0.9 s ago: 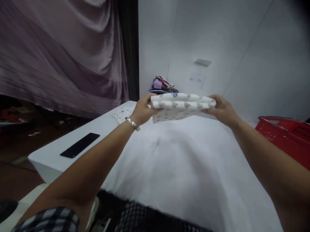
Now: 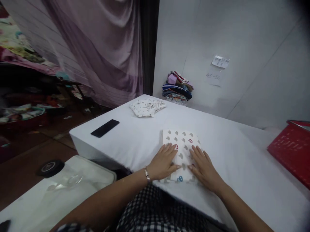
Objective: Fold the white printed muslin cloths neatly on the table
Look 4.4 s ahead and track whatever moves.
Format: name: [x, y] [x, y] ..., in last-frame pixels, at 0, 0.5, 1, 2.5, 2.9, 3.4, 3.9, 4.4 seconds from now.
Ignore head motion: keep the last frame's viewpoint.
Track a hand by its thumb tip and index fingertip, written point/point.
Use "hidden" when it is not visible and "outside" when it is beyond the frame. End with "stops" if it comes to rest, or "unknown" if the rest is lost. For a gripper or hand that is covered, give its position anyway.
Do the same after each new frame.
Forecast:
left hand: [178, 168]/[179, 153] [179, 160]/[177, 149] [166, 143]/[166, 137] [164, 136]/[165, 137] [162, 132]/[164, 137] [166, 133]/[165, 136] [166, 134]/[165, 135] [160, 151]/[157, 154]
right hand: [192, 167]/[190, 152] [185, 145]/[187, 136] unknown

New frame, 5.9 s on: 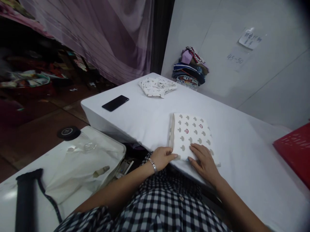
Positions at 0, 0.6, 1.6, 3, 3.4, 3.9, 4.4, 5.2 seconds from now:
white mushroom-print muslin cloth: [191, 137] [190, 138] [188, 142] [187, 141] [186, 142] [188, 140] [189, 138] [190, 138]
left hand: [178, 156]/[170, 160] [176, 150]/[168, 157] [176, 153]/[171, 159] [174, 153]/[170, 161] [174, 152]/[169, 160] [173, 151]/[168, 160] [170, 147]/[170, 147] [190, 140]/[182, 128]
right hand: [190, 159]/[189, 147] [211, 150]/[213, 144] [176, 112]/[174, 112] [176, 107]/[179, 112] [171, 111]/[174, 114] [174, 118]/[175, 113] [173, 130]/[175, 121] [198, 140]/[200, 132]

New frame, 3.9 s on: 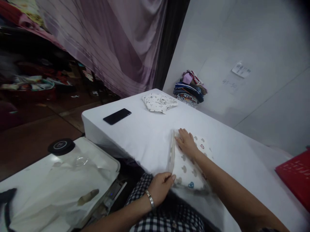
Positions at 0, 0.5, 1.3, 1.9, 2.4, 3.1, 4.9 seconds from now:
white mushroom-print muslin cloth: [190, 162] [191, 160] [191, 160] [191, 162] [191, 160] [194, 162] [246, 177]
left hand: [175, 176]/[169, 186] [172, 170]/[171, 170] [193, 162]/[184, 148] [186, 146]/[179, 135] [178, 143]/[169, 135] [184, 145]/[182, 147] [269, 183]/[259, 168]
right hand: [176, 137]/[177, 131] [176, 151]/[177, 140] [200, 163]/[203, 153] [202, 147]/[204, 142] [213, 157]/[209, 156] [212, 157]/[208, 155] [251, 183]/[247, 164]

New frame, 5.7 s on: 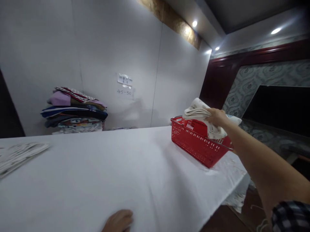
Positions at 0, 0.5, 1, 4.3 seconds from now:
white mushroom-print muslin cloth: [205, 117] [201, 130] hidden hidden
white cloth with small scattered prints: [17, 157] [17, 157] [17, 157] outside
right hand: [207, 118]/[203, 111] [199, 127]/[200, 118] [190, 131]/[189, 130] [145, 192]/[142, 187]

